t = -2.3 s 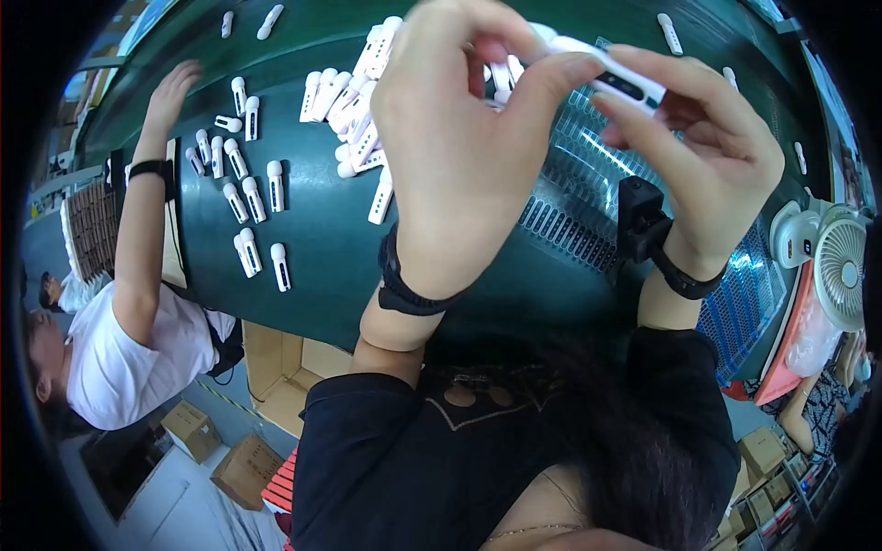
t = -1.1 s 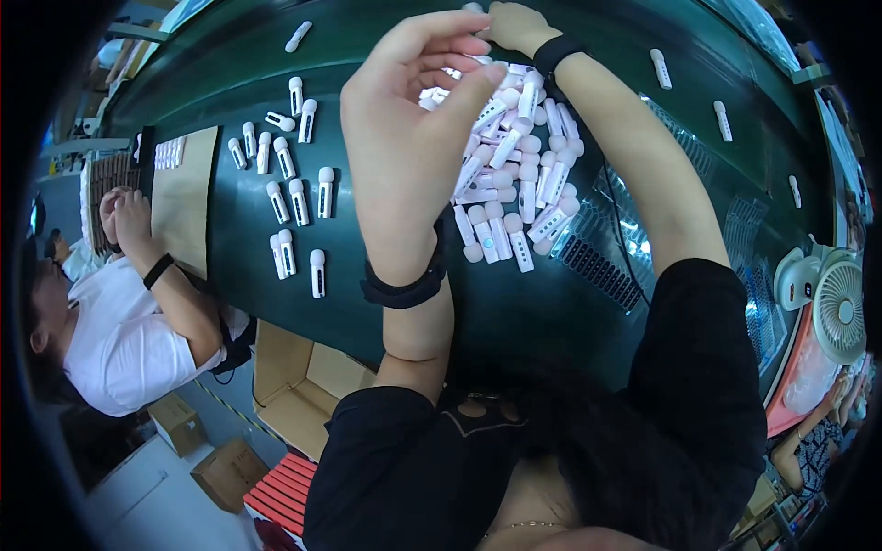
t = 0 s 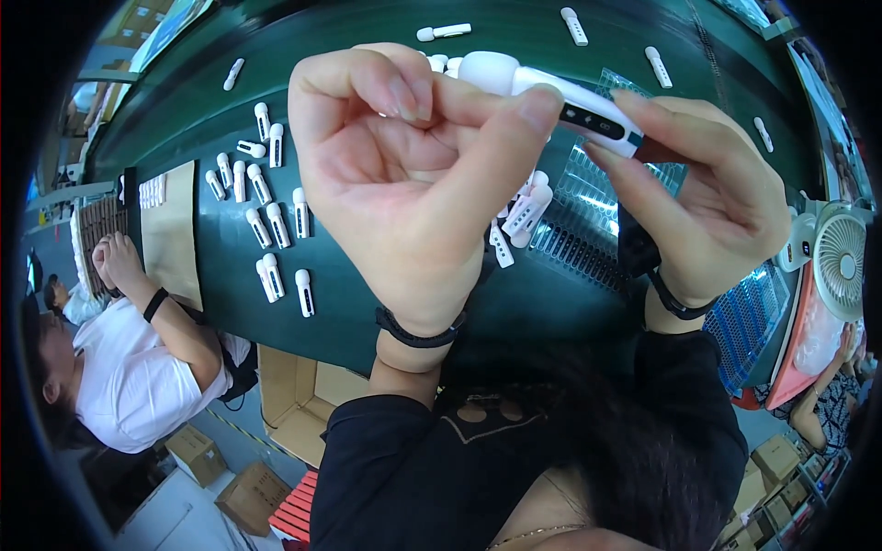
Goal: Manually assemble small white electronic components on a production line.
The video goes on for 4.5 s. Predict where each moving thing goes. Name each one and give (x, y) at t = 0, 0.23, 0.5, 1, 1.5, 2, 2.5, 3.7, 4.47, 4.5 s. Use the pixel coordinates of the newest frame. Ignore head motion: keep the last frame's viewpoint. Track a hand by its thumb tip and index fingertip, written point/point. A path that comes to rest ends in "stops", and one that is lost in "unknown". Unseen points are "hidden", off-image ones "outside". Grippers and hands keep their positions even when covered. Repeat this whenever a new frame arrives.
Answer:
white mini wand: (551, 99) (558, 107) (572, 97) (516, 93) (333, 19) stops
white mini wand: (573, 26) (573, 26) (573, 26) (573, 26) (573, 26) (573, 26) (573, 26) (429, 31) hidden hidden
white mini wand: (659, 66) (659, 66) (659, 66) (659, 66) (659, 66) (659, 66) (659, 66) (574, 42) hidden hidden
white mini wand: hidden hidden hidden hidden hidden hidden (391, 18) (345, 28) (380, 14) (385, 17)
left hand: (526, 113)/(406, 106) (550, 120)/(437, 99) (547, 95)/(515, 62) (515, 86)/(505, 65) (384, 59)/(381, 49) (398, 63)/(403, 57) (373, 25)/(369, 28) (411, 61)/(398, 39) (364, 15)/(371, 17) (358, 14)/(363, 16)

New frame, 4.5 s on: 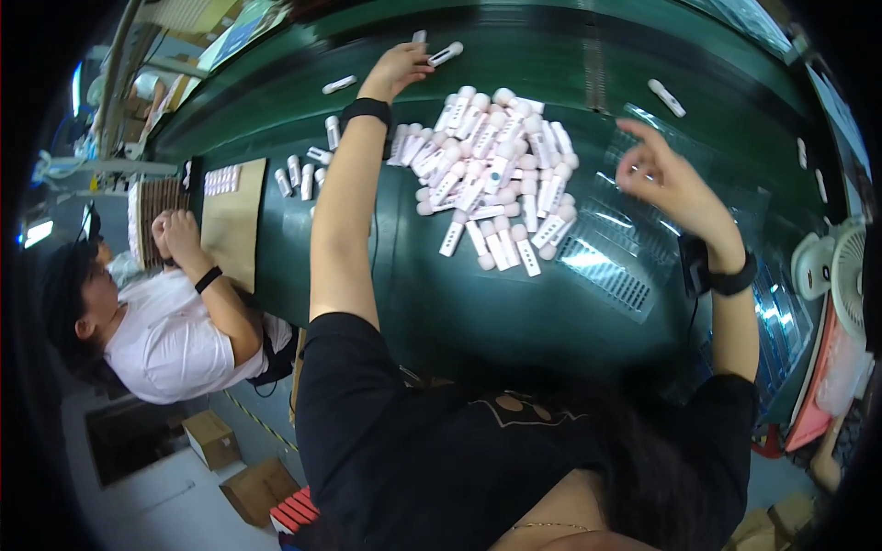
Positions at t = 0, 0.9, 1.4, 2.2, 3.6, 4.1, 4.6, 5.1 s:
white mini wand: (445, 54) (382, 227) stops
clear sheet of black stickers: (627, 234) (630, 218) (667, 240) (643, 271) (676, 262) (674, 279) (672, 289) (673, 301)
left hand: (422, 49)/(426, 50) (519, 258)/(517, 222) (602, 355)/(630, 310) (619, 301)/(626, 295) (634, 243)/(621, 236) (642, 258)/(617, 238) (661, 334)/(677, 283) (613, 310)/(618, 266)
right hand: (629, 175)/(622, 124) (628, 127)/(627, 106) (686, 273)/(668, 261) (676, 298)/(670, 288) (685, 249)/(691, 253) (668, 254)/(694, 254) (671, 256)/(701, 244) (686, 264)/(695, 247)

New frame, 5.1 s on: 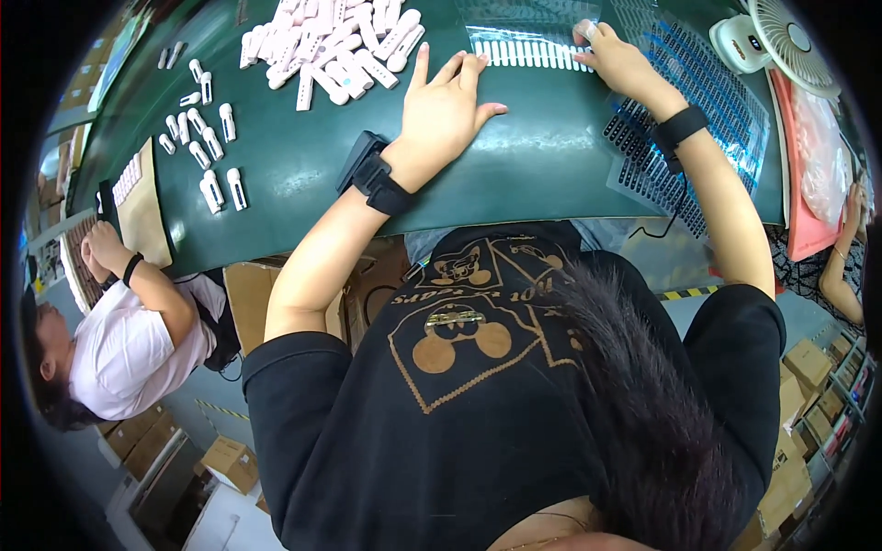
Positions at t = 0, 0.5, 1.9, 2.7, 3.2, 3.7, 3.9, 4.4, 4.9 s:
clear sheet of black stickers: (528, 19) outside outside outside stops
left hand: (503, 107)/(482, 55) (469, 77)/(455, 41) (524, 106)/(522, 107) outside outside outside outside outside outside
right hand: (578, 55)/(581, 35) (582, 33)/(589, 41) (487, 49)/(508, 28) outside outside outside outside outside outside

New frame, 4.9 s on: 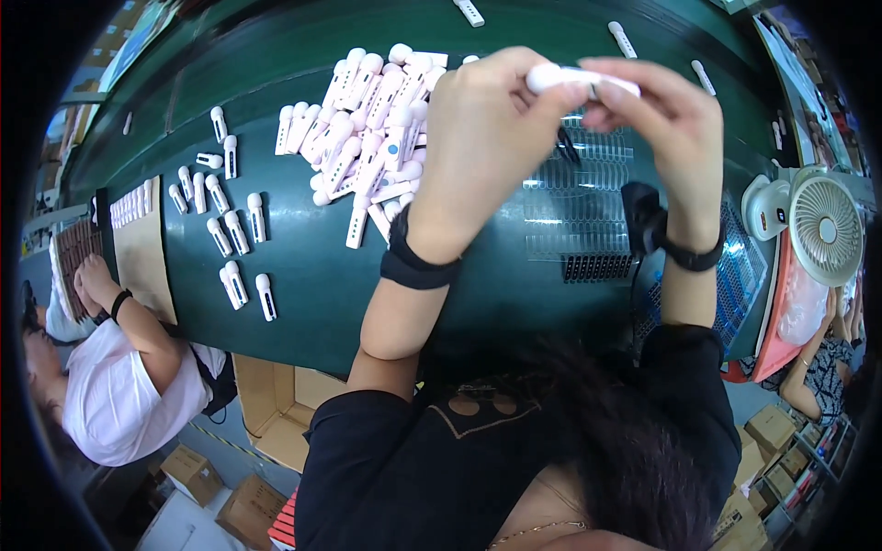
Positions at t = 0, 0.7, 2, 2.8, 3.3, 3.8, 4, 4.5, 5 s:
white mini wand: (582, 81) (447, 1) (355, 13) stops
white mini wand: (469, 11) (469, 11) (618, 62) (599, 83) (607, 88) (553, 71) (514, 65) hidden hidden
white mini wand: (623, 40) (623, 40) (623, 40) (623, 40) (623, 40) (623, 40) (623, 40) (419, 6) outside
black panel sticker: hidden hidden (592, 101) (616, 108) (622, 112) (573, 90) (538, 80) hidden hidden
black panel sticker: hidden hidden hidden hidden hidden hidden outside (383, 26) (480, 43)
left hand: (573, 102)/(555, 91) (457, 67)/(452, 60) (537, 106)/(521, 64) (570, 113)/(551, 69) (598, 121)/(576, 72) (560, 75)/(535, 24) (533, 71)/(513, 32) (358, 36)/(343, 31) (424, 62)/(405, 38)
right hand: (605, 87)/(590, 54) (447, 13)/(467, 2) (637, 96)/(655, 60) (613, 120)/(631, 81) (616, 125)/(635, 87) (587, 108)/(584, 74) (555, 80)/(547, 61) (425, 15)/(448, 3) (486, 17)/outside

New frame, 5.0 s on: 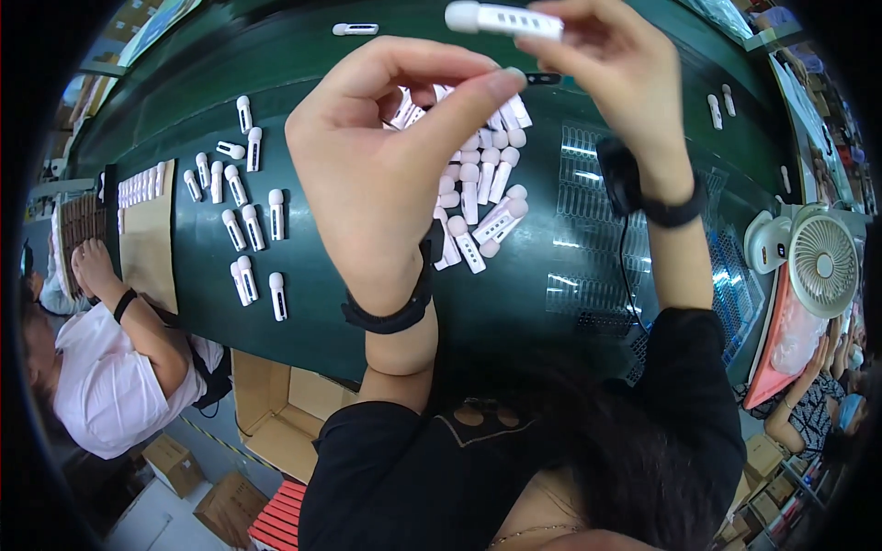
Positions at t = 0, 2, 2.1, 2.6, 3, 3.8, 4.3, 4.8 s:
white mini wand: (503, 19) (542, 48) (272, 66) stops
white mini wand: (677, 90) (677, 90) (677, 90) (442, 8) (532, 93) (550, 100) (532, 104) (364, 60)
white mini wand: (715, 112) (715, 112) (715, 112) (715, 112) (715, 112) (715, 112) (715, 112) (546, 27)
black panel sticker: hidden (395, 70) (397, 73) (457, 80) (568, 124) (583, 117) (559, 113) hidden
left hand: (487, 88)/(473, 62) (400, 50)/(384, 26) (386, 64)/(350, 28) (423, 88)/(379, 34) (501, 121)/(409, 71) (544, 109)/(451, 74) (535, 96)/(536, 85) (466, 50)/(404, 5)
right hand: (535, 48)/(536, 19) (553, 43)/(552, 36) (506, 30)/(513, 19) (472, 10)/(484, 6) (572, 122)/(574, 68) unknown

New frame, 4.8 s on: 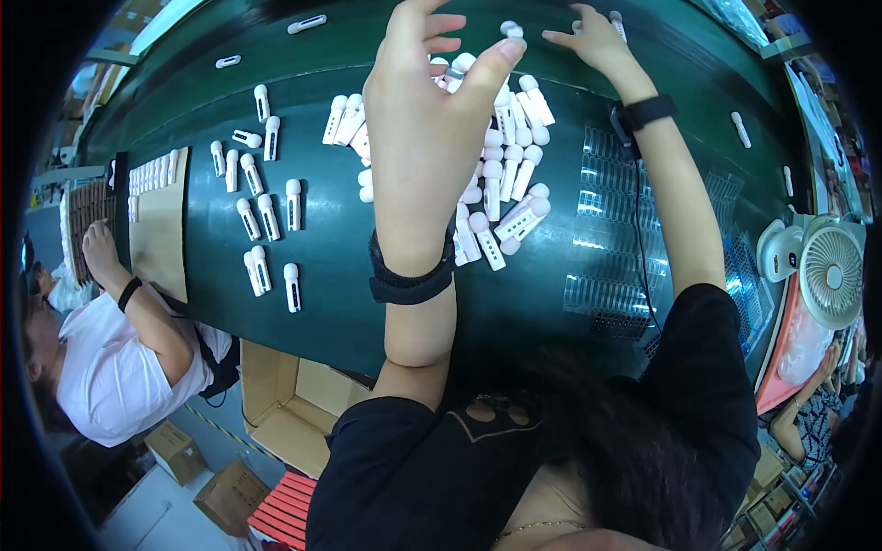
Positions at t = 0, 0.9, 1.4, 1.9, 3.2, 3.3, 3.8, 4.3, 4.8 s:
white mini wand: (577, 28) (604, 92) (619, 110) (612, 102) hidden hidden hidden hidden hidden
white mini wand: (617, 25) (617, 25) (617, 25) hidden hidden hidden (619, 190) (620, 200) (677, 210)
black panel sticker: hidden (619, 119) (637, 126) (658, 130) hidden hidden hidden hidden hidden
left hand: (511, 45)/outside (546, 102)/(503, 42) (557, 107)/(524, 47) (593, 116)/(578, 81) (587, 115)/(575, 93) (592, 129)/(585, 109) (609, 310)/(615, 304) (651, 390)/(665, 385) (671, 249)/(667, 108)
right hand: (554, 32)/(562, 20) (608, 116)/(597, 61) (611, 132)/(605, 75) (624, 127)/(621, 79) outside outside/(515, 3) (619, 200)/(623, 199) (622, 208)/(628, 200) (679, 242)/(691, 198)

